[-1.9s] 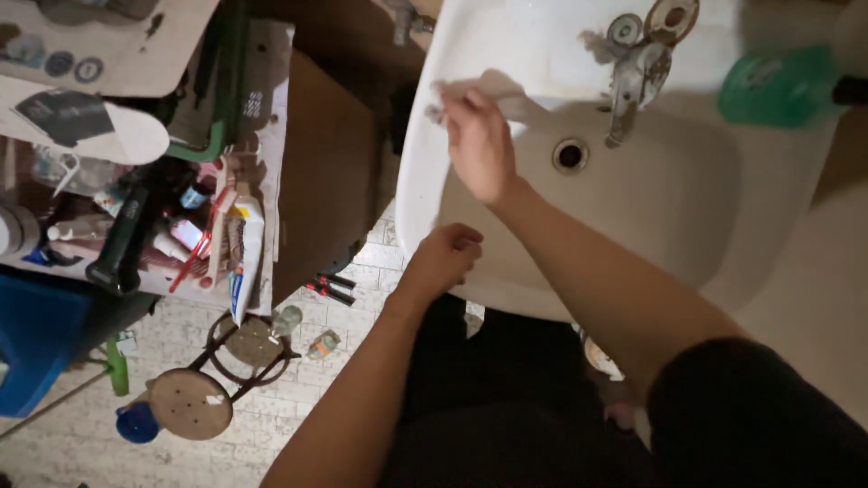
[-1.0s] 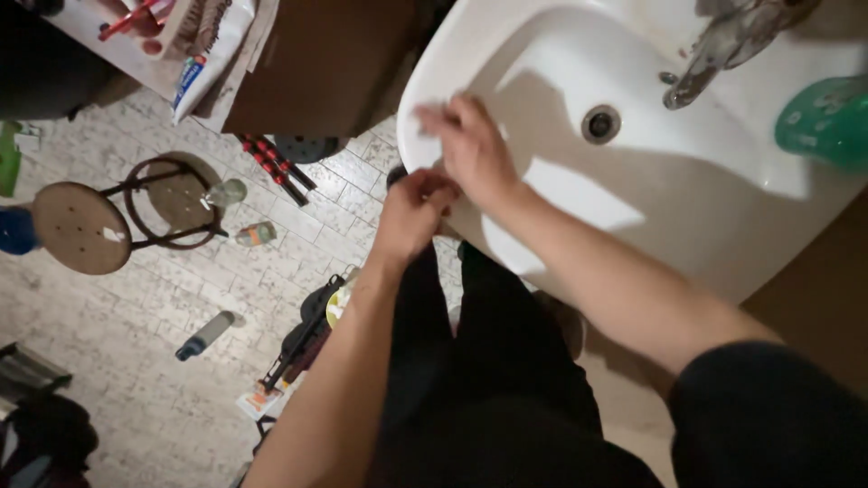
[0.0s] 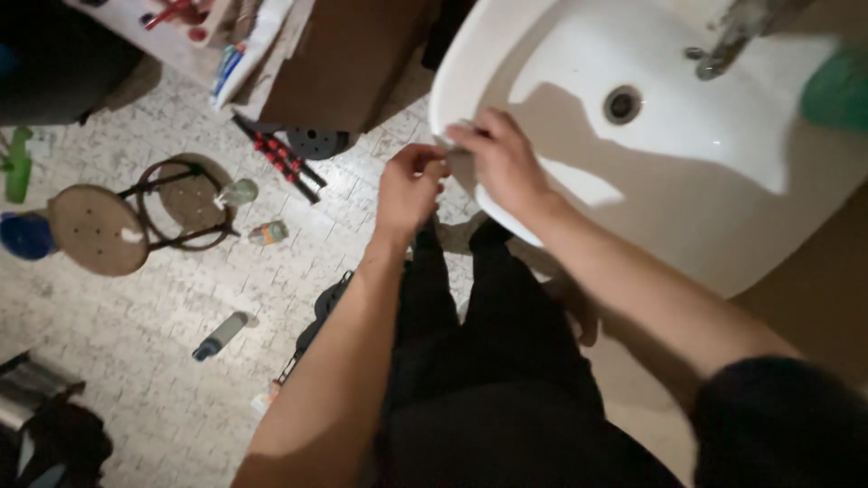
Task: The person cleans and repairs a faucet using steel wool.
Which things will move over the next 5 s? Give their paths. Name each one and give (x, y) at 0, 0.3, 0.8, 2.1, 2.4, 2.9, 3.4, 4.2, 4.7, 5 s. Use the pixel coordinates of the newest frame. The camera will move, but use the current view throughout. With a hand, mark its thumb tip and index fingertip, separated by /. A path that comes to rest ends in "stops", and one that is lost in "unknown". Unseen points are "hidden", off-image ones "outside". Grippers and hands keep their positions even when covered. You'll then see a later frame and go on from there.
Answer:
grey steel wool wad: (454, 144) (496, 202) (560, 190) (805, 225) (792, 216) (787, 228) (745, 270) (603, 279) (623, 286) (596, 274)
left hand: (437, 167)/(442, 160) (434, 171)/(438, 163) (468, 180)/(471, 168) (779, 232)/(816, 222) (772, 219)/(806, 209) (775, 234)/(797, 223) (719, 274)/(751, 269) (589, 286)/(607, 279) (615, 289)/(630, 282) (592, 282)/(610, 275)
right hand: (473, 150)/(451, 135) (512, 209)/(490, 195) (563, 196)/(567, 179) (780, 311)/(786, 298) (808, 289)/(819, 277) (810, 313)/(819, 301) (794, 317)/(799, 305) (777, 309)/(790, 292) (791, 305)/(797, 292) (789, 323)/(798, 313)

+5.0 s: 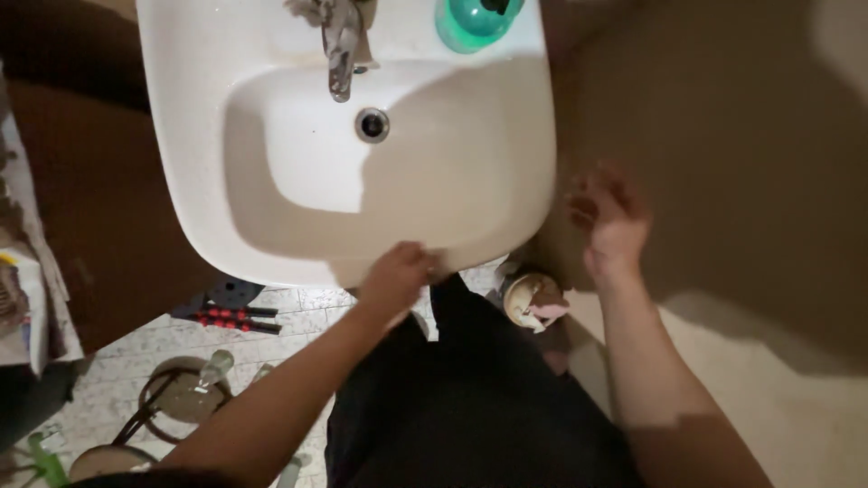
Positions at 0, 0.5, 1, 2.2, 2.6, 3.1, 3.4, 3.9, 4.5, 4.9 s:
grey steel wool wad: (433, 264) (497, 247) (502, 240) (505, 249) (516, 243) (542, 154) (499, 75) (498, 96) (383, 175) (239, 33)
left hand: (435, 272)/(444, 256) (493, 260)/(501, 250) (512, 251)/(509, 238) (501, 265)/(502, 254) (515, 253)/(518, 248) (547, 158)/(539, 150) (491, 81)/(486, 85) (486, 102)/(482, 102) (373, 178)/(374, 173) (235, 187)/(226, 157)
right hand: (596, 182)/(602, 166) (618, 196)/(624, 185) (619, 188)/(622, 177) (586, 184)/(589, 172) (607, 183)/(608, 173) (629, 202)/(631, 191) (618, 202)/(621, 193) (596, 184)/(597, 181) (383, 171)/(386, 166) (241, 71)/(231, 61)

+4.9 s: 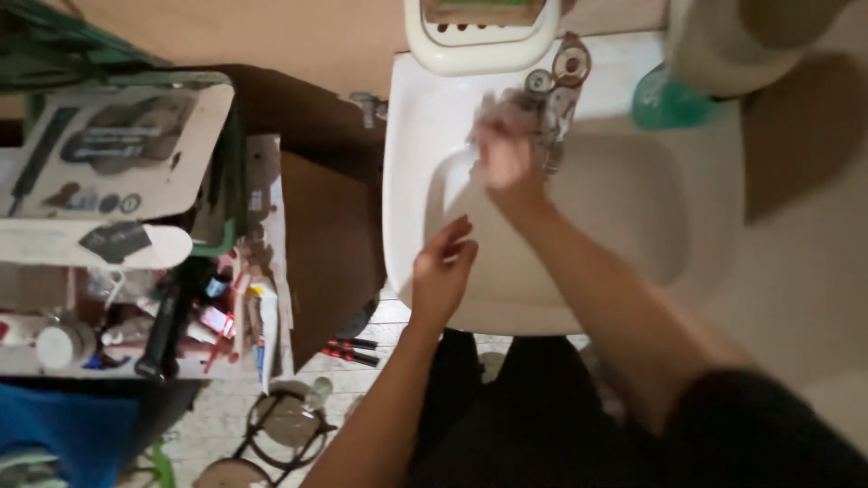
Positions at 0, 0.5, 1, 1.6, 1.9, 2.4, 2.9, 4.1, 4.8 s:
grey steel wool wad: (491, 119) (440, 98) (411, 216) (563, 215) (576, 210) (553, 191) (524, 183) (556, 211) (574, 224)
left hand: (469, 245)/(461, 218) (446, 270)/(447, 252) (385, 273)/(388, 263) (548, 163)/(546, 146) (563, 130)/(557, 121) (520, 185)/(512, 175) (484, 254)/(478, 248) (532, 187)/(527, 168) (535, 104)/(532, 99)
right hand: (485, 148)/(476, 139) (444, 103)/(439, 97) (420, 234)/(407, 225) (564, 216)/(575, 190) (577, 217)/(584, 187) (571, 179)/(554, 169) (522, 158)/(523, 173) (554, 206)/(554, 196) (572, 217)/(576, 208)

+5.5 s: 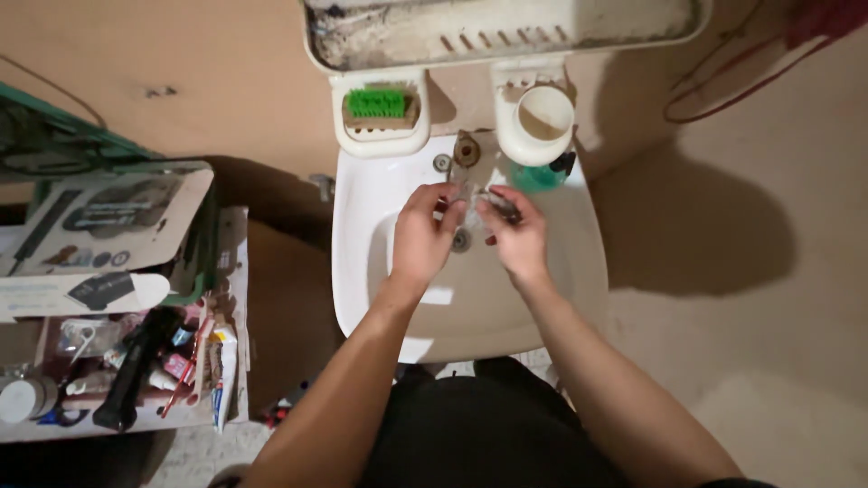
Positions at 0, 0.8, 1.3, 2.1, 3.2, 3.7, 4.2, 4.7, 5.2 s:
grey steel wool wad: (494, 209) (535, 198) (526, 199) (441, 264) (395, 253) (417, 287) (447, 248) (452, 256) (484, 248)
small steel wool scrap: (454, 198) (603, 21) (627, 21) hidden hidden hidden hidden hidden hidden
left hand: (460, 204)/(455, 191) (600, 35)/outside (631, 20)/outside (441, 271)/(445, 242) (399, 256)/(395, 248) (420, 287)/(414, 282) (443, 245)/(440, 230) (440, 255)/(441, 241) (457, 201)/(452, 208)
right hand: (481, 206)/(490, 191) (530, 198)/(538, 178) (517, 201)/(525, 181) (463, 258)/(459, 248) (466, 252)/(460, 256) (430, 238)/(443, 252) (448, 245)/(442, 234) (452, 250)/(450, 247) (485, 240)/(484, 228)

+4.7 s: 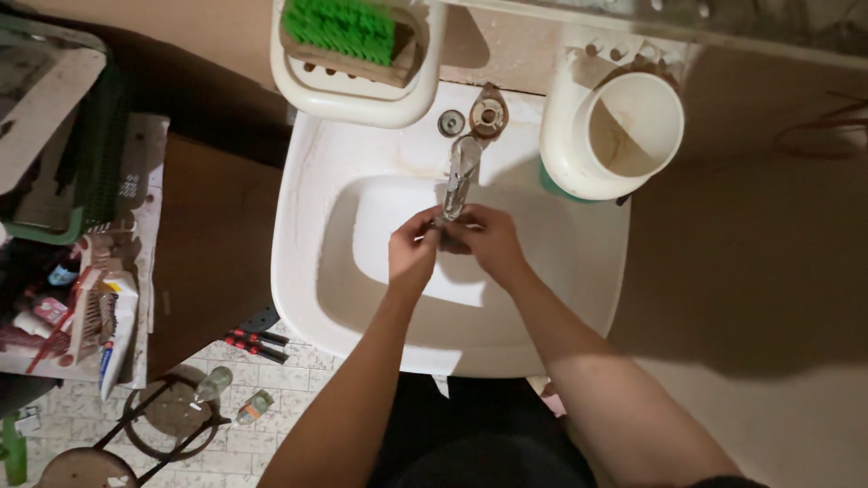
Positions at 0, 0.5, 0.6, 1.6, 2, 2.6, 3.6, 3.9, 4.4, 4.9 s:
grey steel wool wad: (449, 233) (492, 235) (490, 233) (498, 252) (488, 254) (482, 260) (504, 272) (501, 272) (475, 235) (472, 242)
small round metal cap: (452, 122) (452, 122) (452, 122) (412, 154) (396, 167) (418, 218) (449, 230) (452, 234) (442, 229) (435, 234)
left hand: (434, 229)/(439, 210) (475, 178)/(465, 182) (472, 179)/(466, 182) (440, 150)/(436, 113) (405, 177)/(396, 147) (426, 238)/(403, 201) (440, 209)/(450, 213) (437, 198)/(446, 222) (426, 204)/(458, 209) (415, 215)/(444, 218)
right hand: (450, 226)/(449, 218) (496, 227)/(499, 208) (493, 227)/(499, 207) (499, 247)/(503, 229) (490, 249)/(497, 228) (482, 255)/(489, 235) (506, 269)/(513, 248) (503, 266)/(511, 248) (471, 246)/(473, 190) (459, 248)/(465, 204)

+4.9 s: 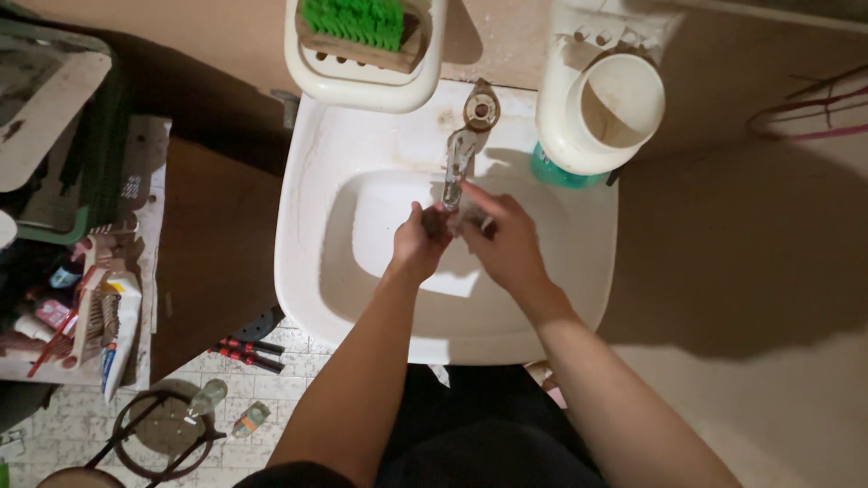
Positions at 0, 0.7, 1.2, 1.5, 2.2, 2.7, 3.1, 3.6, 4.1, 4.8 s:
grey steel wool wad: (472, 220) (494, 232) (496, 236) (481, 256) (483, 228) (483, 236) (478, 221) (481, 223) (488, 229) (481, 241)
small round metal cap: (434, 221) (419, 248) (418, 254) (423, 259) (446, 244) (453, 239) (455, 218) (453, 210) (460, 211) (455, 217)
left hand: (414, 204)/(442, 206) (412, 236)/(431, 229) (413, 244)/(431, 237) (413, 249)/(430, 234) (426, 239)/(451, 199) (443, 233)/(459, 186) (460, 217)/(480, 190) (446, 209)/(462, 162) (454, 208)/(471, 157) (452, 223)/(468, 180)
right hand: (460, 226)/(464, 184) (528, 215)/(498, 196) (485, 224)/(493, 235) (482, 238)/(477, 235) (477, 246)/(504, 188) (480, 243)/(494, 209) (482, 227)/(486, 196) (476, 233)/(483, 200) (482, 232)/(488, 204) (477, 248)/(486, 216)

